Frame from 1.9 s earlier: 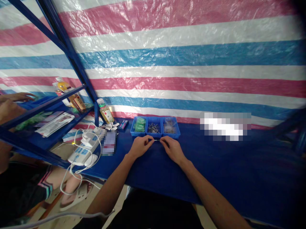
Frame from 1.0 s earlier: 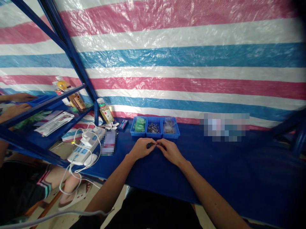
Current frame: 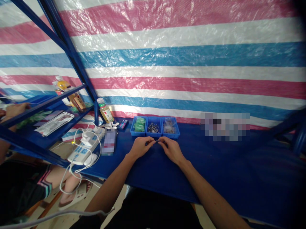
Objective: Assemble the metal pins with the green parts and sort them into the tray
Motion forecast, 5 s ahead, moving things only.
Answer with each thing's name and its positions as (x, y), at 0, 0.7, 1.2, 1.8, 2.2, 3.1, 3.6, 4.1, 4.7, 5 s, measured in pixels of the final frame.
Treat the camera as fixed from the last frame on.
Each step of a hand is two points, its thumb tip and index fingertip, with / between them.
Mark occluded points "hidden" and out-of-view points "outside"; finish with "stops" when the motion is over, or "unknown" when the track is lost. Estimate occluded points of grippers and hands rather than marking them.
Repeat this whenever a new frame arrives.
small metal pin: hidden hidden hidden (148, 143) (148, 142) (156, 143) stops
left hand: (155, 142)/(155, 143) (155, 142)/(156, 144) (153, 136)/(153, 136) (147, 139)/(147, 140) (145, 142)/(145, 142) (153, 143)/(154, 143) stops
right hand: (160, 143)/(158, 141) (161, 142)/(159, 140) (163, 139)/(161, 143) (160, 141)/(161, 146) (160, 141)/(160, 146) (160, 143)/(158, 144) (159, 145)/(157, 145) (159, 144)/(157, 145) (159, 143)/(158, 145) (160, 143)/(158, 140)

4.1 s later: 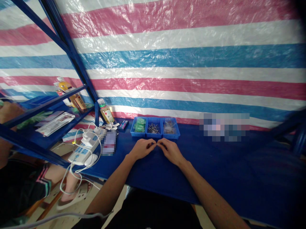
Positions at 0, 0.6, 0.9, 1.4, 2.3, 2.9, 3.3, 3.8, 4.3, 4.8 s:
left hand: (155, 146)/(156, 146) (155, 145)/(156, 145) (155, 144)/(155, 145) (155, 144)/(155, 145) (155, 144)/(155, 145) (154, 143)/(155, 144) (155, 144)/(155, 145) (154, 142)/(154, 144) (152, 134)/(153, 136) (152, 143)/(149, 143)
right hand: (159, 145)/(157, 146) (159, 144)/(158, 145) (160, 144)/(158, 140) (161, 142)/(160, 143) (162, 143)/(160, 144) (162, 143)/(160, 142) (162, 142)/(161, 144) (163, 140)/(164, 146) (161, 141)/(163, 148) (160, 142)/(162, 147)

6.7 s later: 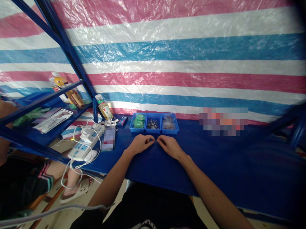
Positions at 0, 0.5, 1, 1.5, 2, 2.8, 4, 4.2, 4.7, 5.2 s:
left hand: (153, 143)/(154, 141) (153, 143)/(154, 143) (154, 142)/(155, 142) (154, 142)/(155, 142) (155, 142)/(156, 142) (155, 142)/(156, 142) (155, 141)/(156, 142) (154, 141)/(155, 141) (143, 118)/(143, 116) (136, 113)/(137, 112)

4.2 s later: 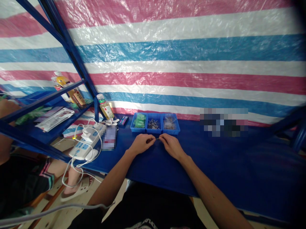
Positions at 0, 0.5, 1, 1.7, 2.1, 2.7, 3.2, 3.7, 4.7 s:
blue plastic tray: (139, 123) (139, 123) (138, 122) (140, 128) (144, 126) (148, 132) (137, 120) (139, 119) (139, 118)
bunch of bags of green parts: (141, 122) (141, 122) (141, 122) (142, 138) (145, 148) (144, 152) (146, 149) stops
left hand: (155, 141)/(156, 142) (144, 118)/(144, 116) (137, 113)/(138, 112) (132, 121)/(134, 121) (143, 135)/(142, 136) (144, 143)/(144, 140) (131, 113)/(129, 111) (133, 114)/(131, 112) (137, 111)/(137, 107)
right hand: (161, 138)/(159, 140) (162, 136)/(161, 139) (158, 140)/(157, 143) (147, 157)/(144, 139) (146, 159)/(141, 142) (145, 159)/(140, 142) (147, 161)/(141, 148) (136, 137)/(133, 130) (136, 159)/(133, 148)

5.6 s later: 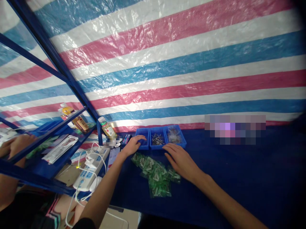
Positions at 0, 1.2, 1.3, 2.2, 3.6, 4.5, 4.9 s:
pile of metal pins: (158, 140) (158, 142) (157, 143) hidden (161, 161) stops
left hand: (138, 145)/(147, 141) (154, 128)/(154, 128) (155, 131)/(154, 130) (155, 146)/(155, 144) (153, 143)/(153, 138) (152, 146)/(154, 144) (153, 148)/(155, 147)
right hand: (166, 155)/(161, 150) (156, 164)/(151, 152) (156, 165)/(150, 154) (157, 169)/(149, 159) (176, 143)/(174, 142) (152, 165)/(148, 158) (177, 144)/(176, 139)

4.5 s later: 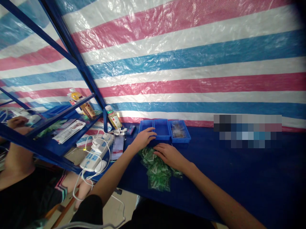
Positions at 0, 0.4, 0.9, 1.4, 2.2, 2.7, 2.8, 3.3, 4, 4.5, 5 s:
bunch of bags of green parts: (157, 170) (157, 170) (157, 170) (157, 170) (157, 170) (157, 170) (157, 170) (157, 170) (157, 170) (159, 169) (163, 167)
bunch of clear plastic bags: (178, 130) (178, 130) (178, 130) (179, 136) (178, 154) (178, 156) (178, 156) (178, 156) (178, 156) (175, 156) (182, 157)
left hand: (155, 138)/(158, 136) (156, 139)/(158, 139) (173, 121)/(174, 119) (179, 125)/(179, 122) (183, 131)/(181, 129) (181, 121)/(180, 120) (178, 117)/(179, 117) (160, 135)/(160, 132) (153, 142)/(157, 137) (167, 190)/(168, 162) (156, 167)/(154, 148)
right hand: (154, 155)/(150, 149) (181, 138)/(181, 133) (181, 140)/(178, 140) (177, 145)/(180, 130) (169, 148)/(172, 140) (177, 144)/(173, 146) (181, 141)/(177, 142) (181, 141)/(178, 139) (177, 146)/(172, 143) (170, 151)/(167, 147) (184, 146)/(188, 150)

